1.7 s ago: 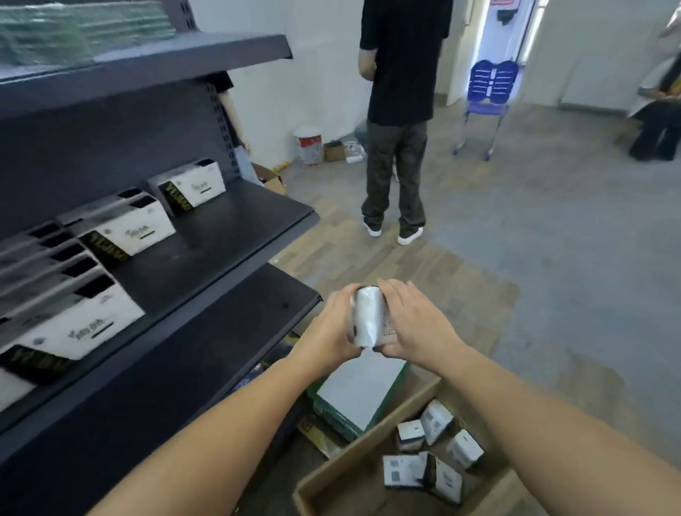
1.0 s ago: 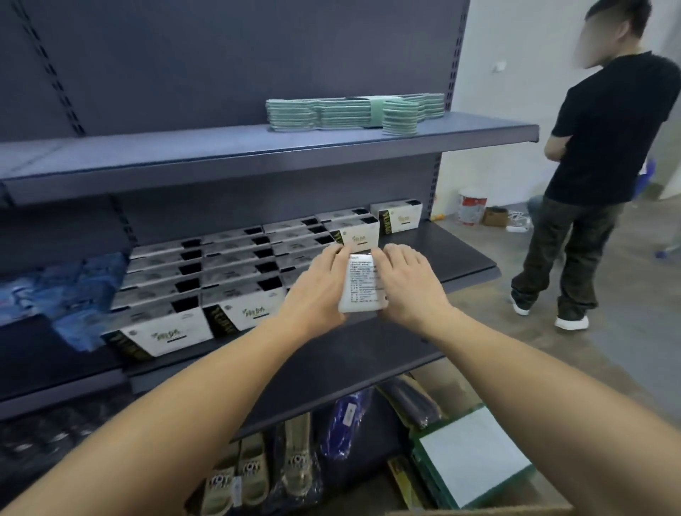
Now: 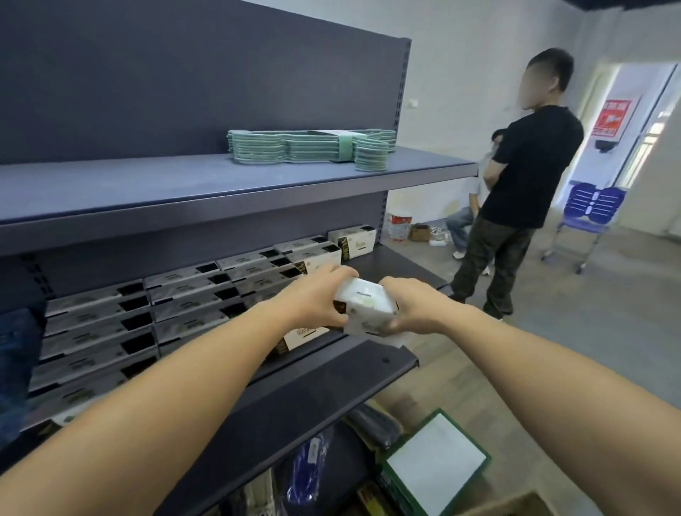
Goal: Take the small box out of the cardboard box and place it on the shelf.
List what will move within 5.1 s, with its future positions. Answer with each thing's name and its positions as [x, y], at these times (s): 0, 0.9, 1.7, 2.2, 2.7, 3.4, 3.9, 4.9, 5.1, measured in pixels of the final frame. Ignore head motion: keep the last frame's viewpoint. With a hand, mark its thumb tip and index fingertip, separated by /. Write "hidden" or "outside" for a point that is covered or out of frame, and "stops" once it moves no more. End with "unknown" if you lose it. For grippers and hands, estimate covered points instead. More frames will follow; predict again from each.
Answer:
small white and black box: [365, 305] [337, 308] [350, 269] [326, 280] [321, 277] [329, 273] stops
left hand: [351, 320]/[359, 276] [328, 322]/[319, 273] [323, 273]/[321, 255] [313, 274]/[311, 274] [310, 271]/[308, 259] [441, 383]/[441, 357] [562, 494]/[566, 457] outside outside
right hand: [380, 333]/[377, 299] [348, 313]/[334, 277] [365, 268]/[356, 249] [337, 273]/[321, 256] [330, 275]/[317, 246] [460, 383]/[475, 350] [575, 503]/[593, 477] outside outside

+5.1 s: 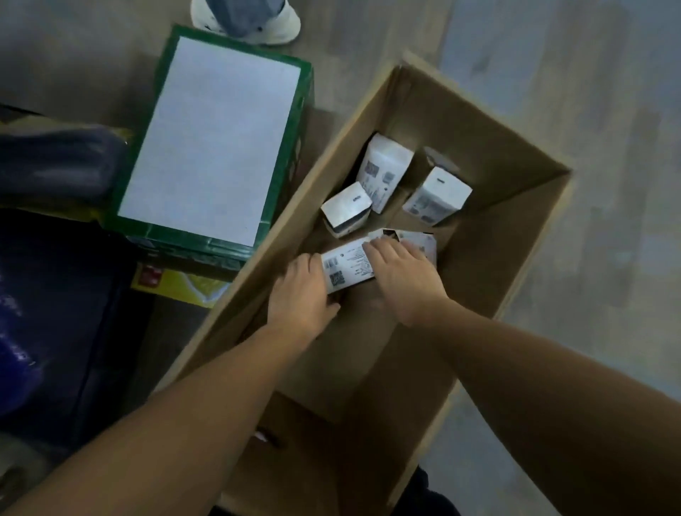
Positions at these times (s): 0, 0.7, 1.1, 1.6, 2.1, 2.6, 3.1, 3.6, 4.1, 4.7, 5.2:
small white and black box: [349, 264] [349, 268] [373, 248] hidden hidden hidden hidden hidden hidden hidden hidden
left hand: [339, 300]/[319, 251] [339, 290]/[329, 246] [353, 293]/[339, 181] unknown
right hand: [369, 294]/[364, 236] [363, 283]/[352, 240] [411, 277]/[386, 176] unknown

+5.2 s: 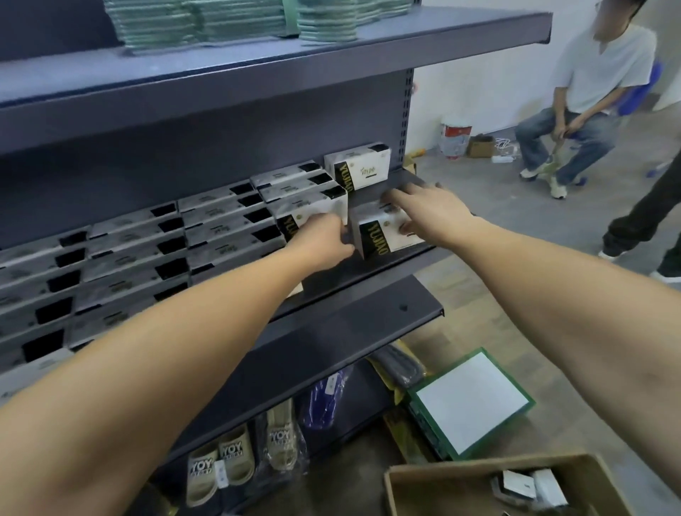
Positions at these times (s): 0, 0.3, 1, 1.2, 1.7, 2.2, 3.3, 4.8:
small white and black box: [387, 229] [382, 213] [361, 181] [357, 184] [354, 184] [365, 172] stops
left hand: [351, 246]/[341, 242] [358, 239]/[350, 233] [358, 235]/[351, 232] [356, 235]/[350, 232] [350, 234]/[345, 226] [383, 264]/[375, 239] outside/[609, 514] outside/[518, 507]
right hand: [405, 230]/[387, 198] [397, 216]/[383, 186] [370, 184]/[355, 158] [365, 185]/[349, 159] [362, 194]/[348, 158] [382, 256]/[382, 221] outside outside

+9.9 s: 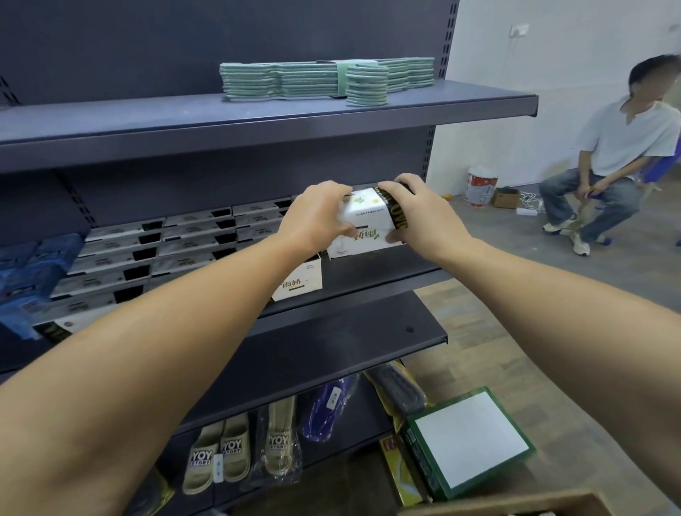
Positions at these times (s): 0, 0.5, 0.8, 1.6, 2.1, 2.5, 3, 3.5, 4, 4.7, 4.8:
small white and black box: [364, 221] [373, 224] [356, 217] [342, 225] [367, 219] [363, 255] [366, 254] [360, 250] [336, 245] [346, 240] [346, 240]
left hand: [357, 232]/[352, 198] [357, 237]/[348, 193] [347, 223]/[330, 188] [332, 230]/[321, 193] [350, 242]/[337, 221] [355, 249]/[358, 222] [356, 257]/[349, 219] [327, 240]/[322, 223] [321, 233]/[314, 220] [387, 281]/[383, 257] [407, 305]/[405, 278]
right hand: [394, 238]/[385, 183] [400, 244]/[398, 191] [388, 234]/[382, 184] [359, 244]/[357, 193] [362, 230]/[377, 219] [376, 259]/[357, 212] [391, 256]/[373, 225] [379, 252]/[365, 227] [348, 247]/[335, 218] [414, 285]/[420, 255] [434, 311]/[442, 282]

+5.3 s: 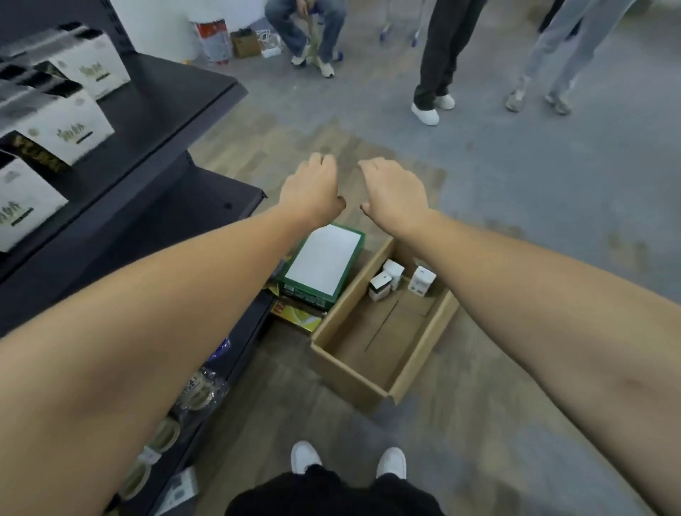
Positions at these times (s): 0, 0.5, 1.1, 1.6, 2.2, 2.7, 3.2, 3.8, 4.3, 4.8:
small white and black box: [380, 285] [380, 285] [380, 285] [380, 285] [382, 285] [394, 277] [404, 220] [375, 131] [283, 97] [166, 127]
left hand: [339, 196]/[328, 165] [426, 228]/[414, 202] [406, 228]/[400, 206] [396, 280]/[388, 264] [385, 288]/[379, 271] [393, 278]/[390, 262] [406, 218]/[399, 202] [376, 127]/[366, 101] [297, 90]/[269, 53] [174, 147]/[108, 72]
right hand: [367, 200]/[367, 167] [445, 235]/[442, 206] [421, 237]/[420, 212] [401, 278]/[395, 262] [389, 279]/[381, 271] [401, 275]/[395, 261] [416, 216]/[410, 197] [392, 124]/[385, 97] [308, 97]/[283, 25] [181, 125]/[108, 66]

